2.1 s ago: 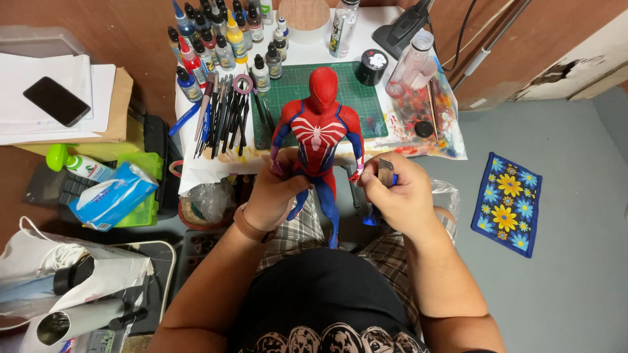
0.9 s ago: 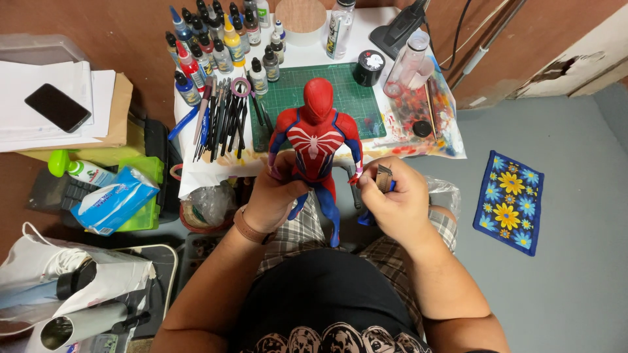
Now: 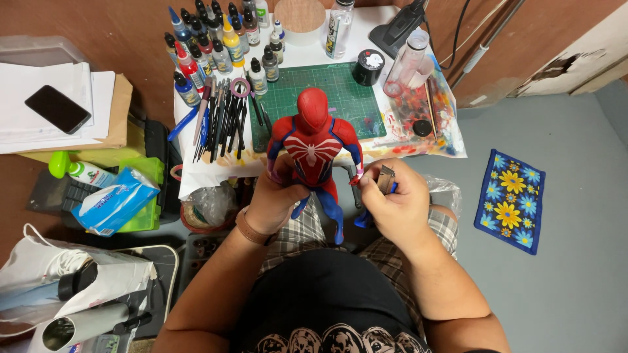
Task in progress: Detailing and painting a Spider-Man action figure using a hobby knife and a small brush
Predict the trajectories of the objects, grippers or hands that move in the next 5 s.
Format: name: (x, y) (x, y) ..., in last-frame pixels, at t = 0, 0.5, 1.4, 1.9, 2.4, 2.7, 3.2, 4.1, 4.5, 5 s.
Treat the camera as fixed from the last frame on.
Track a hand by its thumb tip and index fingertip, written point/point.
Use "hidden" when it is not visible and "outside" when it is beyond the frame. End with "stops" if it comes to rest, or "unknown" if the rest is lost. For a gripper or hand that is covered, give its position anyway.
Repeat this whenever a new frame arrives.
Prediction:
Spider-Man action figure: (313, 169) (313, 170) (315, 157) (316, 160) (314, 161) (313, 161) (314, 164) (309, 153) (310, 150) (316, 150)
left hand: (313, 189)/(304, 169) (312, 189)/(303, 165) (313, 180)/(312, 163) (314, 178)/(308, 164) (311, 178)/(308, 164) (312, 178)/(307, 165) (314, 182)/(307, 168) (304, 172)/(313, 159) (303, 170)/(311, 157) (309, 171)/(318, 155)
right hand: (362, 174)/(365, 177) (362, 175)/(366, 177) (365, 172)/(366, 175) (366, 174)/(367, 177) (366, 174)/(367, 178) (365, 175)/(366, 177) (364, 175)/(366, 178) (372, 169)/(371, 163) (366, 167)/(363, 167) (366, 167)/(365, 169)

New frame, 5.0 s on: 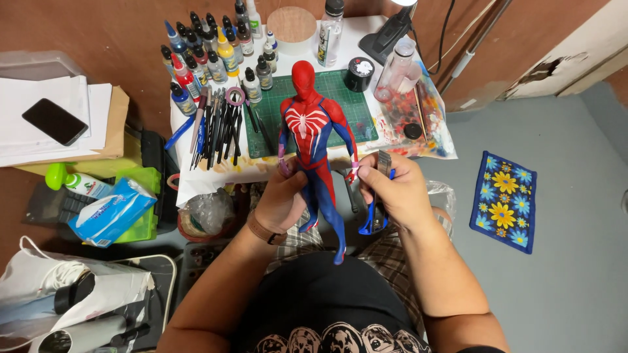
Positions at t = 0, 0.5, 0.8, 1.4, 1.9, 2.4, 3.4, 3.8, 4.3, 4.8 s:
Spider-Man action figure: (311, 155) (312, 157) (313, 158) (286, 141) (287, 140) (265, 139) (280, 137) (276, 142) stops
blue utility knife: (380, 184) (379, 177) (378, 175) (383, 233) (380, 233) (385, 204) (342, 93) (344, 100) stops
left hand: (305, 176)/(313, 160) (312, 173)/(315, 160) (314, 173)/(316, 161) (285, 156)/(287, 151) (289, 158)/(284, 157) (267, 155)/(266, 145) (271, 149)/(272, 138) (272, 158)/(272, 147) (264, 152)/(271, 141) (265, 153)/(270, 144)
right hand: (359, 170)/(358, 171) (358, 170)/(360, 169) (358, 168)/(359, 169) (383, 202)/(379, 196) (372, 231)/(367, 231) (388, 205)/(380, 208) (350, 100)/(346, 87) (353, 104)/(346, 88) (353, 106)/(344, 91) (352, 110)/(345, 94)

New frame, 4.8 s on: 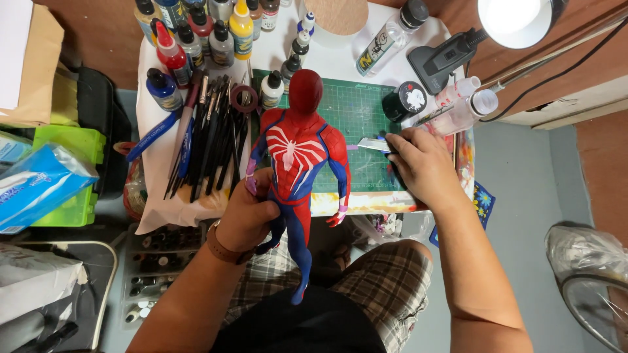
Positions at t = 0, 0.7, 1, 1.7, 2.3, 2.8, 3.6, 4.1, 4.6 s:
blue utility knife: (381, 145) (380, 136) (376, 134) (381, 143) (381, 144) (381, 138) (393, 141) (390, 135) (390, 135)
right hand: (390, 156)/(387, 135) (388, 149)/(389, 129) (387, 146)/(386, 127) (389, 151)/(388, 134) (390, 152)/(388, 136) (389, 147)/(389, 129) (364, 150)/(362, 148) (365, 155)/(365, 149) (392, 186)/(387, 184)

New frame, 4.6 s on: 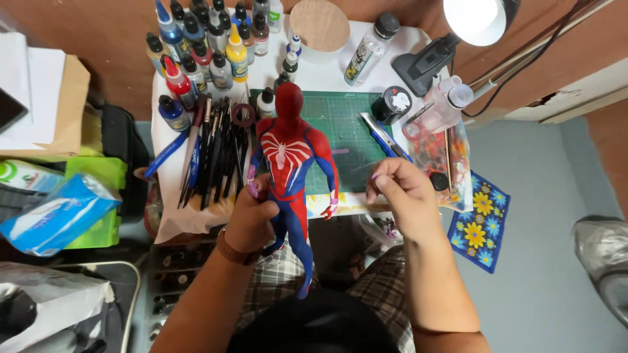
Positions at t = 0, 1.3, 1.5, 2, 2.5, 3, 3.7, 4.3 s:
Spider-Man action figure: (289, 186) (381, 324) (387, 351) (396, 337) (400, 301) (395, 311) (388, 316) (386, 312)
small piece of purple masking tape: (377, 177) hidden hidden hidden hidden (424, 325) (420, 327) (420, 330)
left hand: (283, 205)/(273, 183) (259, 270)/(266, 242) outside/(349, 332) (393, 333)/(382, 313) (373, 322)/(368, 319) (379, 339)/(372, 332) outside/(378, 351) outside
right hand: (379, 176)/(374, 174) (394, 325)/(385, 257) (397, 343)/(379, 281) (413, 344)/(367, 282) outside/(501, 352) (432, 331)/(429, 328) stops

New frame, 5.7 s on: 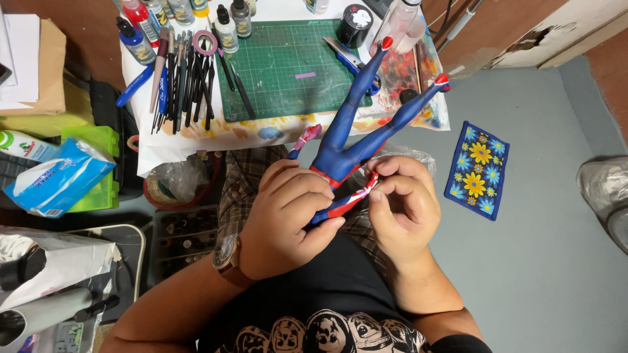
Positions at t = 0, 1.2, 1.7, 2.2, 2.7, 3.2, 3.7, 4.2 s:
Spider-Man action figure: (330, 169) (340, 171) (341, 170) (340, 174) (321, 180) (268, 168) (213, 86) (255, 67)
small piece of purple masking tape: (366, 191) (367, 182) (368, 173) (356, 169) (332, 177) hidden hidden hidden
left hand: (346, 215)/(331, 208) (339, 208)/(326, 202) (334, 201)/(325, 197) (326, 196)/(317, 189) (311, 202)/(305, 199) (236, 211)/(243, 201) (180, 135)/(193, 131) (225, 100)/(238, 104)
right hand: (374, 187)/(378, 192) (373, 175)/(387, 175) (378, 168)/(385, 167) (361, 166)/(374, 158) (338, 173)/(348, 162) (438, 81)/(435, 80) (349, 71)/(345, 53) (357, 77)/(345, 60)

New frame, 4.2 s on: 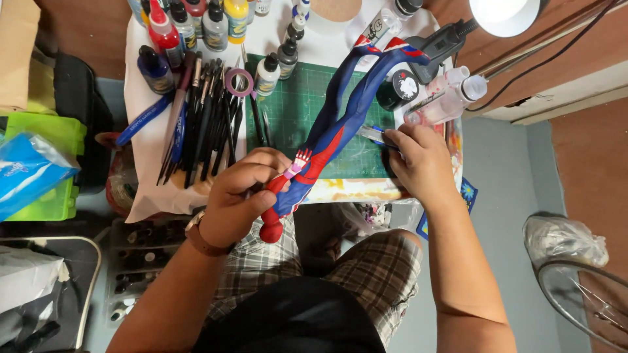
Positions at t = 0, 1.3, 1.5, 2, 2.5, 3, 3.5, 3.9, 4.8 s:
Spider-Man action figure: (314, 159) (313, 160) (315, 160) (315, 160) (315, 160) (318, 161) (317, 161) (316, 164) (379, 216)
blue utility knife: (381, 137) (380, 138) (378, 138) (379, 138) (379, 138) (378, 130) (393, 138) (385, 128) (385, 128)
left hand: (276, 197)/(283, 193) (276, 195)/(285, 192) (278, 195)/(284, 192) (277, 195)/(285, 191) (277, 195)/(284, 192) (278, 197)/(286, 192) (281, 199)/(287, 194) (280, 199)/(285, 197) (366, 255)/(353, 247)
right hand: (393, 150)/(386, 133) (388, 149)/(382, 133) (388, 149)/(382, 134) (385, 147)/(379, 132) (385, 147)/(380, 133) (385, 142)/(381, 125) (356, 138)/(359, 141) (356, 143)/(356, 137) (419, 243)/(419, 246)

